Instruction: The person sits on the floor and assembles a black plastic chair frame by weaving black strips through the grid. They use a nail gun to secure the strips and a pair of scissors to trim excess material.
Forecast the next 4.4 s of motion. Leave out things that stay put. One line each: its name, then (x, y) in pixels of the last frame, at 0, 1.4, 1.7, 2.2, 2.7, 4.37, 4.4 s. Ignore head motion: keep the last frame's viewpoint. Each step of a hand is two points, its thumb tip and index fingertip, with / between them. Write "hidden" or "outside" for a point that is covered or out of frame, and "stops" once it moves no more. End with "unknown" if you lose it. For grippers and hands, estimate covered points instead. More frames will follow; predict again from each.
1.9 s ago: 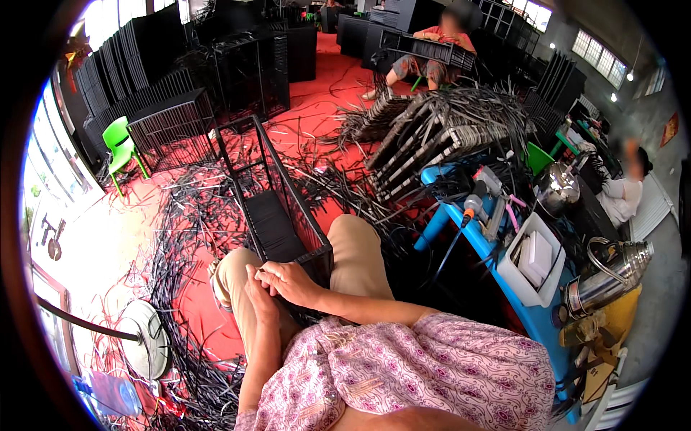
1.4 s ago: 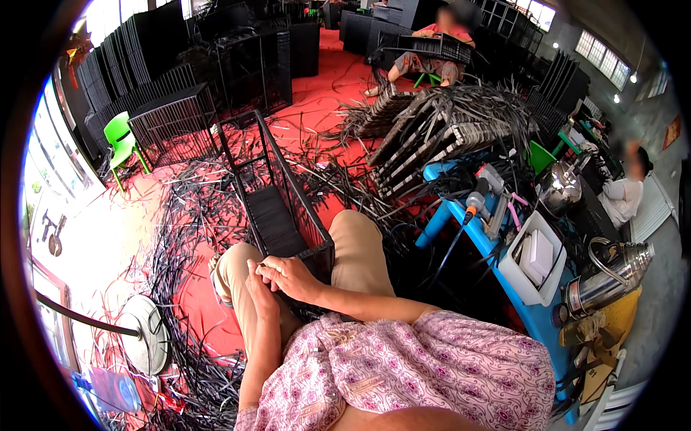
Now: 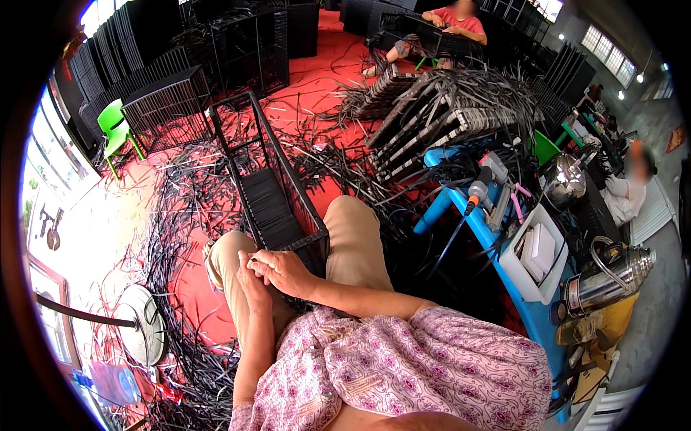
right hand: (254, 264)/(260, 267) (255, 265)/(254, 262) (255, 265)/(253, 261) (254, 263)/(258, 265) (255, 261)/(258, 263) (257, 288)/(259, 283) (256, 289)/(259, 284)

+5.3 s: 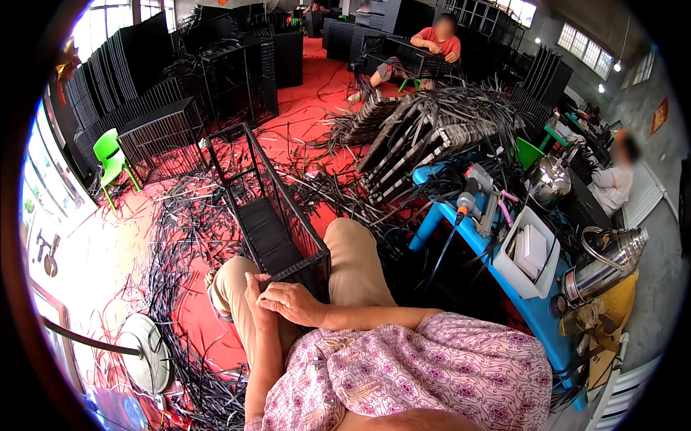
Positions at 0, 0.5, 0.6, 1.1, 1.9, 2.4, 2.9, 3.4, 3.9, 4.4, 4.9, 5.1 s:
black rectangular woven frame: (269, 211) (268, 212) (268, 212) (270, 210) (266, 243) (257, 249) (262, 242) (263, 242) (255, 239) (266, 243) (283, 244) (269, 233)
black plastic weaving strip: hidden hidden hidden hidden hidden hidden (303, 323) (306, 313) (304, 303) (271, 265) (268, 264) (256, 264)
left hand: (246, 276)/(268, 281) (241, 278)/(267, 282) (242, 277)/(269, 282) (245, 278)/(269, 282) (250, 271)/(275, 274) (263, 272)/(271, 268) (256, 270)/(277, 274) (255, 270)/(276, 273) (253, 271)/(273, 274) (254, 269)/(276, 274) (238, 272)/(246, 268) (246, 279)/(253, 280)
right hand: (264, 304)/(265, 302) (265, 297)/(266, 300) (267, 293)/(266, 299) (267, 294)/(267, 300) (273, 285)/(271, 295) (266, 290)/(268, 299) (259, 263)/(260, 272) (256, 266)/(256, 271) (252, 260)/(252, 266) (258, 248)/(258, 254) (254, 260)/(257, 265) (246, 253)/(249, 261)

